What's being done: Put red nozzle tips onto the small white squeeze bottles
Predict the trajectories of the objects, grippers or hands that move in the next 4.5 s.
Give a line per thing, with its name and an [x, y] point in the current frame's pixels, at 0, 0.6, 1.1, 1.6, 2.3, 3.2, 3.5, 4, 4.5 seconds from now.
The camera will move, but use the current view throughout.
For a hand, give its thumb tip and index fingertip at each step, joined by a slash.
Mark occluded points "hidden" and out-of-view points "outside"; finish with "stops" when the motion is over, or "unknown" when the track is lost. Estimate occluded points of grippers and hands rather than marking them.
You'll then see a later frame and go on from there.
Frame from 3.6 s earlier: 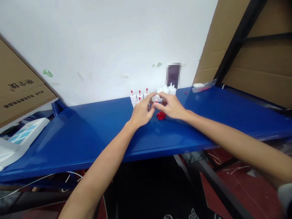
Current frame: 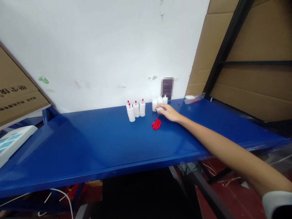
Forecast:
white nozzle cap: [159, 109] [160, 112] [161, 113] [160, 115] [160, 114] [161, 111] stops
right hand: [159, 112]/[156, 111] [160, 115]/[161, 117] [159, 116]/[158, 117] [159, 116]/[157, 117] [159, 116]/[157, 118] [160, 113]/[158, 114] stops

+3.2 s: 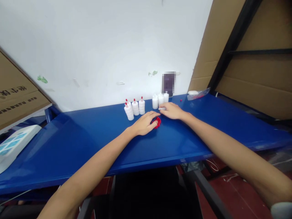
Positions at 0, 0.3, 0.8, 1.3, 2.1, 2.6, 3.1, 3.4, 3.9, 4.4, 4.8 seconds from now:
white nozzle cap: [162, 109] [162, 109] [162, 109] [163, 109] [165, 110] [162, 110] [159, 112] stops
left hand: [157, 122]/[161, 116] [158, 123]/[162, 118] [158, 124]/[160, 123] [151, 124]/[157, 120] [152, 121]/[155, 123] [151, 119]/[154, 119] [151, 117]/[155, 117] [150, 113]/[155, 113] [150, 114]/[154, 112] [150, 116]/[155, 114] [149, 118]/[154, 114]
right hand: [161, 111]/[158, 111] [160, 111]/[157, 111] [160, 112]/[159, 112] [161, 111]/[160, 112] [163, 111]/[162, 112] [161, 112]/[159, 112] [157, 115]/[155, 117] [155, 116]/[154, 117] [152, 116]/[153, 118] [150, 114]/[154, 119] [153, 112]/[156, 117]

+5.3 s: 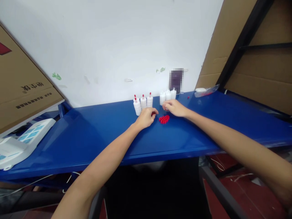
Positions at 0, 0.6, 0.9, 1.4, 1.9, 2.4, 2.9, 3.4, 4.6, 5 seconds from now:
white nozzle cap: [165, 107] [165, 105] [166, 104] [163, 103] [162, 105] [162, 110] [160, 109] [161, 107] [159, 111] [159, 110]
red nozzle tip: [164, 106] [163, 103] [163, 101] [163, 98] hidden hidden hidden hidden [160, 107] [160, 106]
left hand: [153, 115]/[159, 115] [153, 115]/[158, 116] [153, 115]/[160, 116] [154, 115]/[160, 117] [155, 116]/[161, 116] [155, 116]/[161, 117] [156, 115]/[161, 116] [155, 115]/[159, 116] [157, 110]/[160, 110] [156, 111]/[156, 113]
right hand: [163, 105]/[166, 111] [163, 104]/[167, 110] [165, 108]/[163, 106] [162, 106]/[162, 106] [162, 104]/[164, 109] [162, 102]/[166, 110] [162, 110]/[157, 107] [161, 109]/[160, 107] [161, 110]/[161, 111] [162, 107]/[162, 109]

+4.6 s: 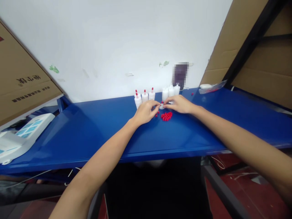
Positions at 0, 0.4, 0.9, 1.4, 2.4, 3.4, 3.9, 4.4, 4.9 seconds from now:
white nozzle cap: hidden hidden hidden [168, 100] hidden [169, 97] [164, 100] [162, 104] [162, 104]
red nozzle tip: hidden hidden hidden hidden hidden [169, 93] [162, 96] [162, 101] [162, 100]
left hand: [159, 106]/[162, 107] [158, 108]/[158, 109] [158, 112]/[160, 111] [158, 112]/[161, 112] [163, 107]/[167, 103] [158, 107]/[158, 108] [159, 108]/[160, 109] [160, 108]/[160, 109] [161, 105]/[165, 104]
right hand: [163, 107]/[164, 107] [164, 104]/[164, 106] [167, 101]/[166, 103] [169, 102]/[166, 103] [162, 104]/[163, 109] [165, 98]/[166, 98] [162, 102]/[161, 98] [163, 102]/[163, 102] [160, 105]/[163, 102]

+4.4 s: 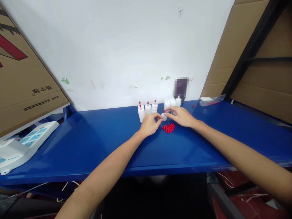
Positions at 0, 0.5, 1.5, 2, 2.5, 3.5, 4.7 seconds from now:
white nozzle cap: hidden hidden hidden [172, 108] [165, 109] [164, 116] [165, 113]
red nozzle tip: hidden hidden hidden [174, 105] [167, 106] hidden [165, 109]
left hand: [162, 120]/[163, 120] [164, 116]/[168, 116] [163, 129]/[163, 126] [162, 128]/[163, 127] [161, 126]/[163, 126] [165, 119]/[168, 117] [162, 126]/[164, 124]
right hand: [165, 114]/[166, 113] [163, 117]/[166, 114] [172, 111]/[170, 112] [171, 105]/[166, 109] [164, 108]/[162, 110] [165, 118]/[158, 107] [173, 112]/[168, 109]

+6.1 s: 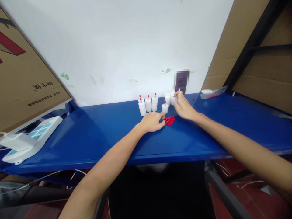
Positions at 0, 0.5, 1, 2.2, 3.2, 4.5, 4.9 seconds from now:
left hand: [164, 121]/[163, 121] [164, 121]/[162, 121] [164, 121]/[162, 121] [169, 115]/[169, 112] [167, 113]/[170, 109] [166, 114]/[170, 110] [164, 114]/[169, 111]
right hand: [174, 103]/[172, 97] [168, 101]/[170, 99] [163, 105]/[161, 101] [172, 115]/[160, 100] [169, 114]/[160, 103] [168, 114]/[162, 107] [167, 114]/[162, 107]

